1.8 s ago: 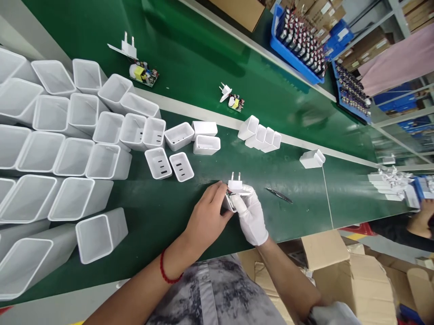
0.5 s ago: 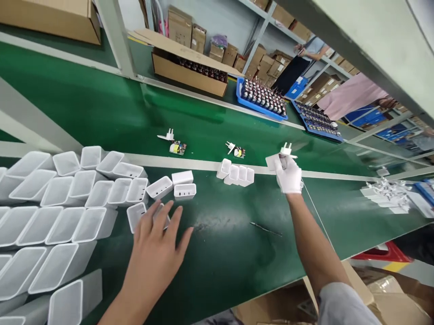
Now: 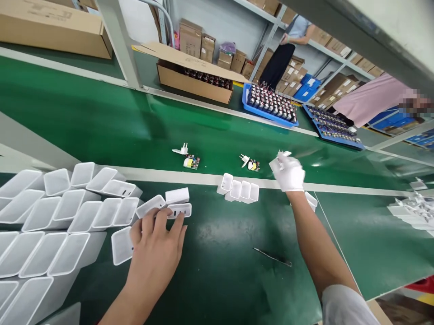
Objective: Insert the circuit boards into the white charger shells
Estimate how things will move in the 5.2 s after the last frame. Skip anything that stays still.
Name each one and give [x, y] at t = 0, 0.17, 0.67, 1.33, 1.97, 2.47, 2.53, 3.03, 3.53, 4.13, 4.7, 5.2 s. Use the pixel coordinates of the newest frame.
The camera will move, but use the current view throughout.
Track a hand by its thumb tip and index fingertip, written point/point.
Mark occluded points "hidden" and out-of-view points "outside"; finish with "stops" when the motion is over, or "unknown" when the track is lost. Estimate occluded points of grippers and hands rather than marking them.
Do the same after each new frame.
white charger shell with board and plug: [278, 165] [279, 196] stops
white charger shell: [180, 210] [182, 218] [197, 265] [192, 266] [194, 262] [193, 263] [193, 263] [193, 263] [194, 263] [195, 264] [196, 263] [179, 266]
circuit board with white plug: [252, 164] [253, 164] [271, 181] [217, 279] [192, 270] [194, 265] [193, 265] [195, 263] [196, 265] [192, 264] [194, 264] [177, 264]
circuit board with white plug: [191, 162] [191, 162] [191, 162] [191, 162] [191, 162] [191, 162] [191, 162] [191, 162] [191, 162] [191, 162] [191, 162] [291, 173]
left hand: [178, 225]/[180, 216] [183, 225]/[187, 223] [195, 279]/[199, 245] [197, 293]/[181, 249] [196, 275]/[193, 245] [194, 274]/[193, 243] [193, 274]/[193, 243] [190, 275]/[193, 243] [190, 275]/[193, 243] [189, 275]/[194, 243] [189, 273]/[195, 242] [188, 279]/[182, 243]
right hand: [269, 164]/[273, 156] [253, 173]/[251, 156] [274, 177]/[280, 158] [228, 301]/[237, 236] [201, 289]/[209, 233] [199, 289]/[204, 231] [199, 289]/[205, 233] [196, 293]/[202, 232] [198, 290]/[201, 240] [199, 288]/[192, 249] [259, 200]/[259, 186] [288, 172]/[294, 173]

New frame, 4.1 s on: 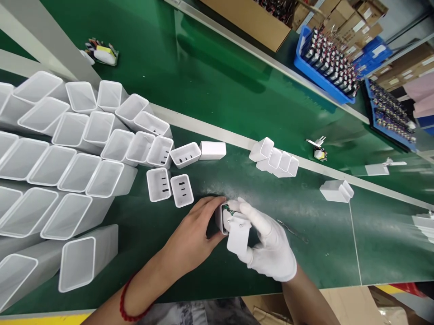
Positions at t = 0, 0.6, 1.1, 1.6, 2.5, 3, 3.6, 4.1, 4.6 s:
white charger shell: [223, 219] [225, 218] [216, 217] [233, 247] [215, 279] [210, 255] [217, 245] [237, 239] [228, 214]
circuit board with white plug: [233, 219] [224, 219] [216, 215] [233, 249] [214, 299] [208, 267] [215, 260] [252, 270] [229, 217]
circuit board with white plug: [319, 153] [319, 153] [338, 156] [324, 171] [299, 197] stops
left hand: [217, 227]/[226, 200] [217, 226]/[226, 200] [226, 232]/[222, 197] [243, 264]/[242, 220] [213, 262]/[221, 248] [204, 241]/[218, 219] [204, 261]/[208, 228] [198, 260]/[206, 233] [198, 258]/[206, 231]
right hand: [234, 242]/[241, 205] [306, 175]/[308, 160] [328, 156]/[333, 158] unknown

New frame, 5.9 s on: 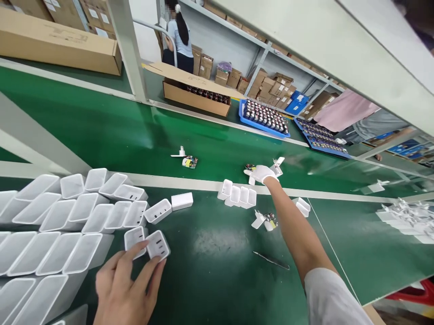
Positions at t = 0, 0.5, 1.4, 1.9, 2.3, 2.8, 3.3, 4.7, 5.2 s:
circuit board with white plug: [250, 170] [248, 179] [179, 312] [181, 284] [184, 274] [187, 272] [185, 273] [148, 277] [150, 293]
circuit board with white plug: [189, 162] [189, 162] [189, 162] [189, 162] [189, 162] [189, 162] [189, 162] [276, 175] [237, 247]
white charger shell: [157, 246] [180, 271] [164, 278] [177, 277] [173, 279] [173, 275] [171, 273] [164, 280] [165, 289]
left hand: [157, 260]/[161, 256] [180, 289]/[187, 281] [198, 316]/[193, 266] [184, 288]/[181, 253] [184, 285]/[183, 253] [183, 284]/[182, 252] [183, 285]/[183, 251] [178, 269]/[187, 252] [175, 275]/[182, 250]
right hand: [251, 170]/[255, 170] [254, 168]/[259, 163] [211, 316]/[215, 248] [197, 295]/[212, 235] [185, 299]/[195, 239] [182, 300]/[188, 244] [181, 298]/[185, 243] [269, 169]/[271, 166] [237, 246]/[232, 225]

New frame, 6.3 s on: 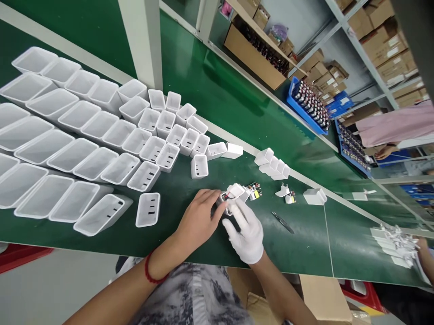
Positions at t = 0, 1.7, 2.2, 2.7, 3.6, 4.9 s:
circuit board with white plug: [229, 200] [279, 126] [314, 151] stops
circuit board with white plug: [253, 191] [253, 191] [251, 193] [265, 201] [259, 208] [241, 198]
white charger shell: [227, 204] [276, 132] [313, 155] stops
white charger shell: [199, 165] [199, 165] [203, 167] [223, 200] [237, 216] [229, 203]
left hand: [224, 202]/[225, 193] [209, 208]/[217, 192] [207, 179]/[206, 177] [224, 209]/[227, 188] [230, 223]/[250, 205] [230, 212]/[233, 189]
right hand: [227, 219]/[234, 202] [273, 128]/[278, 125] [256, 204]/[245, 186] [281, 206]/[265, 178] [269, 218]/[279, 183] [242, 215]/[258, 181]

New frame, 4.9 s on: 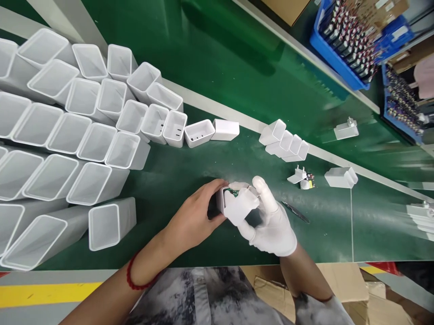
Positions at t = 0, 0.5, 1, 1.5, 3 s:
right hand: [238, 218]/[257, 177] [234, 220]/[250, 177] [237, 215]/[237, 184] unknown

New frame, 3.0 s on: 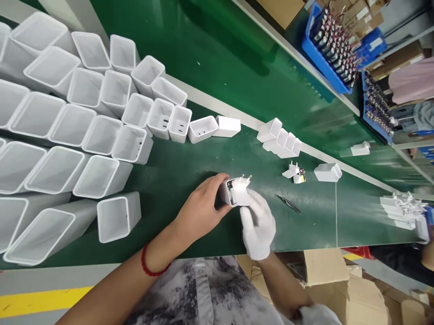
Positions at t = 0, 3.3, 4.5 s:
circuit board with white plug: [298, 175] [306, 197] [215, 208]
circuit board with white plug: [235, 191] [324, 98] [324, 98]
white charger shell: [229, 192] [311, 112] [311, 112]
white charger shell: [118, 217] [189, 204] [202, 206]
left hand: [227, 201]/[230, 178] [195, 212]/[190, 178] [206, 213]/[209, 190]
right hand: [241, 204]/[243, 185] [309, 206]/[286, 161] [217, 223]/[243, 167]

